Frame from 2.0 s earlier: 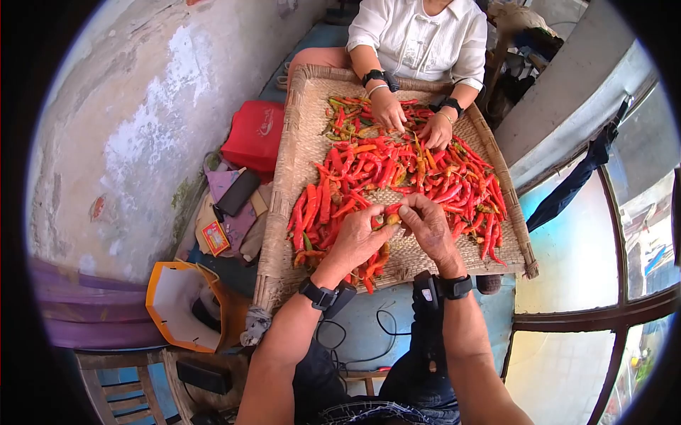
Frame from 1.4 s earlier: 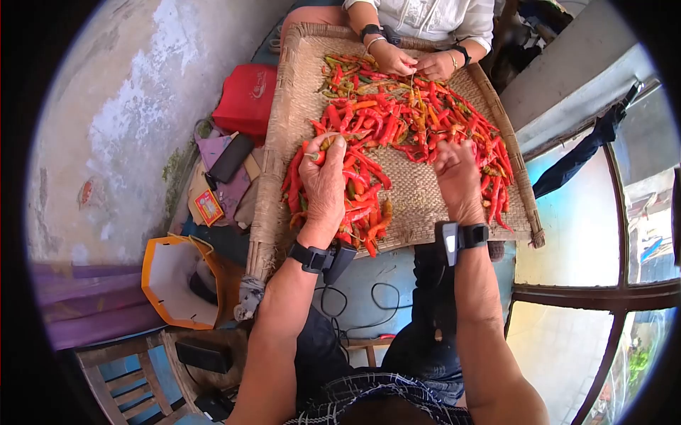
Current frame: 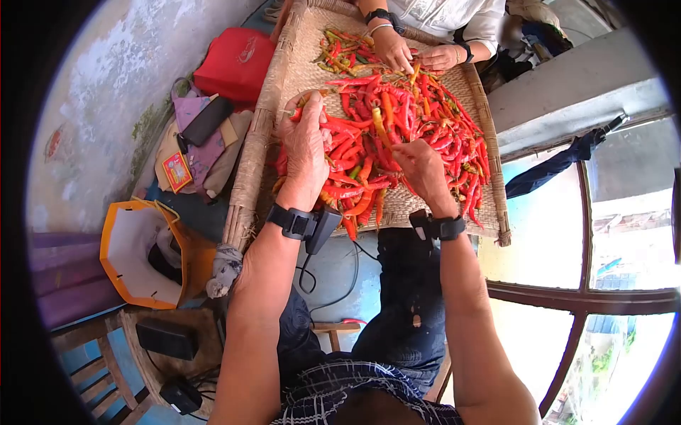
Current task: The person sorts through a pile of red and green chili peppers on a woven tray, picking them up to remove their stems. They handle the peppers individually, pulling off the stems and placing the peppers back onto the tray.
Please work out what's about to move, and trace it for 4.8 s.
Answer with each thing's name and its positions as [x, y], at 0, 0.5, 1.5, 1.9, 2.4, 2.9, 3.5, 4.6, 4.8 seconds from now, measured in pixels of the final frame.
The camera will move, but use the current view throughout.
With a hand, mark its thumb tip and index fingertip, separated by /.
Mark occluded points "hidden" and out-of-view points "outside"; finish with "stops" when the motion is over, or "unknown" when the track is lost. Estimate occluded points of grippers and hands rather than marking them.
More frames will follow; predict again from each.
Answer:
handful of red and green chili peppers: [301, 112] [310, 108] [326, 112] [361, 126] [338, 118] [327, 107] [332, 104] [320, 105] [318, 102]
yellow chili pepper: [380, 125] [375, 128] [386, 96] [377, 105] [346, 113] [333, 108] [340, 107] [319, 108] [316, 103]
red chili pepper: hidden hidden [396, 122] [398, 131] [383, 135] [451, 132] hidden hidden hidden
left hand: [317, 93]/[315, 100] [327, 93]/[324, 96] [347, 101]/[342, 100] [370, 137]/[363, 111] [365, 118]/[360, 106] [336, 101]/[337, 101] [350, 104]/[344, 97] [337, 97]/[334, 93] [336, 95]/[333, 95]
right hand: [398, 155]/[395, 150] [432, 132]/[428, 129] [388, 127]/[395, 121] [386, 135]/[392, 121] [381, 142]/[389, 136] [460, 126]/[455, 125] [401, 172]/[419, 175] [427, 137]/[430, 135] [461, 131]/[453, 129]

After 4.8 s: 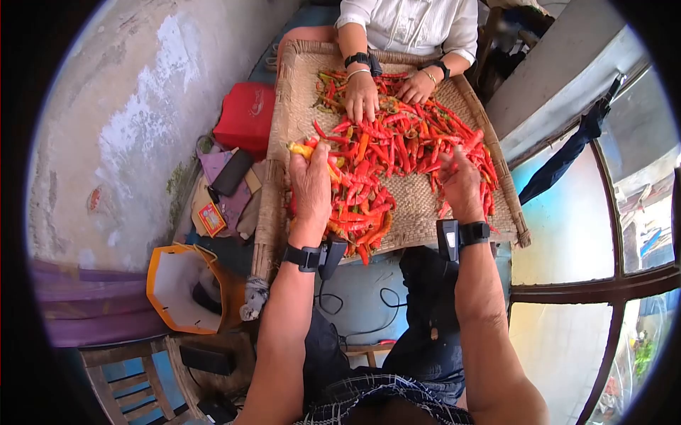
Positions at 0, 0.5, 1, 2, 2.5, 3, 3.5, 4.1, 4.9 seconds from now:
handful of red and green chili peppers: [311, 151] [314, 157] [311, 155] [323, 152] [320, 155] [344, 166] [312, 153] [337, 159] [321, 154]
yellow chili pepper: [309, 153] [309, 153] [306, 154] [318, 154] [315, 157] [340, 167] [304, 163] [326, 167] [311, 163]
pointed red chili pepper: hidden hidden hidden hidden hidden hidden [366, 157] [357, 153] [337, 155]
red chili pepper: hidden [358, 179] [375, 174] hidden hidden hidden hidden hidden hidden
left hand: [323, 143]/[323, 142] [327, 145]/[324, 139] [326, 148]/[322, 144] [335, 150]/[331, 152] [332, 155]/[330, 156] [368, 169]/[351, 163] [328, 151]/[328, 156] [349, 164]/[342, 153] [335, 152]/[330, 152]
right hand: [451, 145]/[444, 145] [374, 173]/[365, 156] [403, 169]/[395, 167] [379, 173]/[385, 161] [383, 165]/[384, 161] [359, 187]/[361, 172] [368, 171]/[375, 155] [357, 173]/[354, 176] [380, 178]/[395, 156]

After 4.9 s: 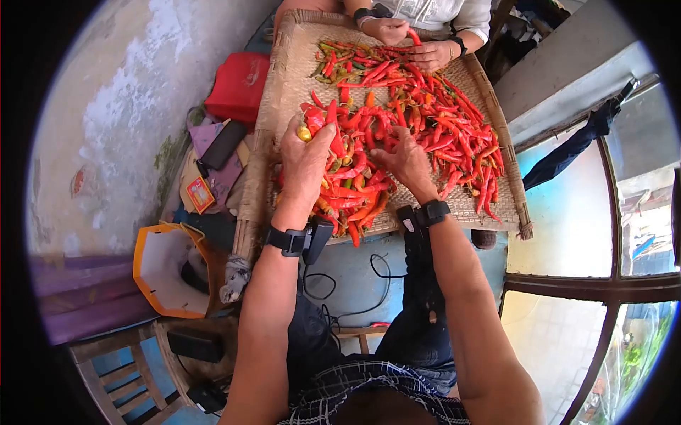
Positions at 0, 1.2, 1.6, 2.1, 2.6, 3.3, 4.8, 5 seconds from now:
handful of red and green chili peppers: [316, 123] [316, 126] [292, 116] [303, 121] [323, 127] [334, 133] hidden hidden
yellow chili pepper: [304, 133] [299, 134] [280, 131] [291, 132] [310, 136] [328, 137] hidden hidden
pointed red chili pepper: [334, 125] [330, 123] [311, 112] [321, 119] [338, 128] [346, 136] hidden hidden
left hand: [333, 122]/[326, 122] [327, 120]/[322, 125] [308, 110]/[299, 109] [316, 117]/[312, 118] [335, 130]/[327, 127] [342, 145]/[322, 123] [356, 146]/[360, 138] [351, 149]/[355, 139]
right hand: [380, 154]/[397, 130] [388, 152]/[390, 141] [353, 123]/[327, 95] [383, 147]/[376, 133] [412, 173]/[410, 165] [384, 176]/[380, 164] [414, 175]/[423, 170] [430, 148]/[431, 150]

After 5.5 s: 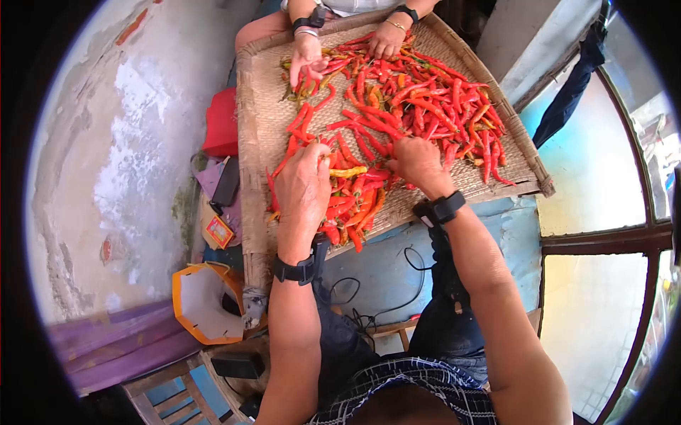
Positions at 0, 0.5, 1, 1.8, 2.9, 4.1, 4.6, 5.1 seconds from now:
small bunch of red chili peppers: hidden hidden hidden hidden hidden [377, 128] [370, 123] [396, 88]
left hand: [324, 162]/[325, 153] [325, 162]/[323, 153] [324, 167]/[324, 159] [324, 166]/[326, 160] [321, 170]/[323, 160] [320, 167]/[321, 167] stops
right hand: [393, 160]/[404, 157] [422, 96]/[413, 100] [375, 150]/[381, 146] [414, 158]/[421, 156] [417, 174]/[404, 164] [470, 92]/[481, 87] [387, 143]/[394, 117] [410, 112]/[415, 109]

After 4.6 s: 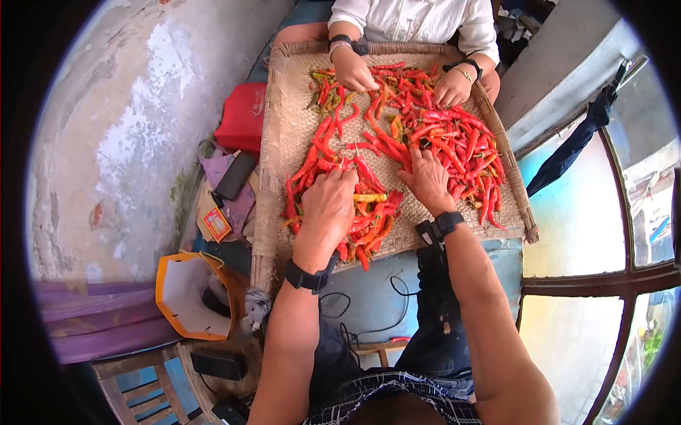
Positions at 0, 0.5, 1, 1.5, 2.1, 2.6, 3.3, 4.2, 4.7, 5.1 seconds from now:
small bunch of red chili peppers: [398, 153] [432, 129] hidden hidden hidden hidden hidden hidden hidden hidden
slender red chili pepper: hidden hidden [387, 149] [387, 149] [387, 149] [375, 143] [396, 164] hidden hidden hidden
right hand: [404, 172]/[415, 151] [433, 150]/[437, 148] [441, 152]/[441, 146] [367, 181]/[372, 165] [434, 149]/[433, 147] [376, 150]/[383, 139] [407, 177]/[414, 174] [408, 174]/[403, 166] [481, 144]/[474, 144] [370, 182]/[379, 180]

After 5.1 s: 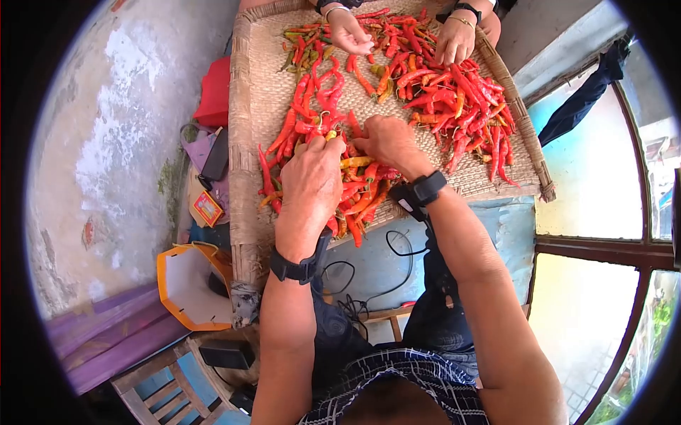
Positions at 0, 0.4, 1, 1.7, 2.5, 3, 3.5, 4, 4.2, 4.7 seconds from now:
orange-red chili pepper: [355, 126] [382, 88] hidden hidden hidden hidden hidden hidden hidden hidden
left hand: [332, 158]/[337, 150] [333, 159]/[335, 150] [336, 157]/[339, 149] [369, 161]/[366, 126] [351, 148]/[350, 138] [334, 145]/[335, 132] [339, 146]/[339, 133] [343, 144]/[341, 135] [343, 143]/[341, 134] [338, 139]/[334, 130]
right hand: [358, 141]/[370, 137] [377, 106]/[382, 113] [384, 164]/[367, 140] [396, 170]/[389, 154] [387, 153]/[378, 125] [485, 84]/[502, 73] [395, 146]/[400, 142] [427, 132]/[425, 116] [406, 172]/[407, 164] [464, 97]/[473, 86]

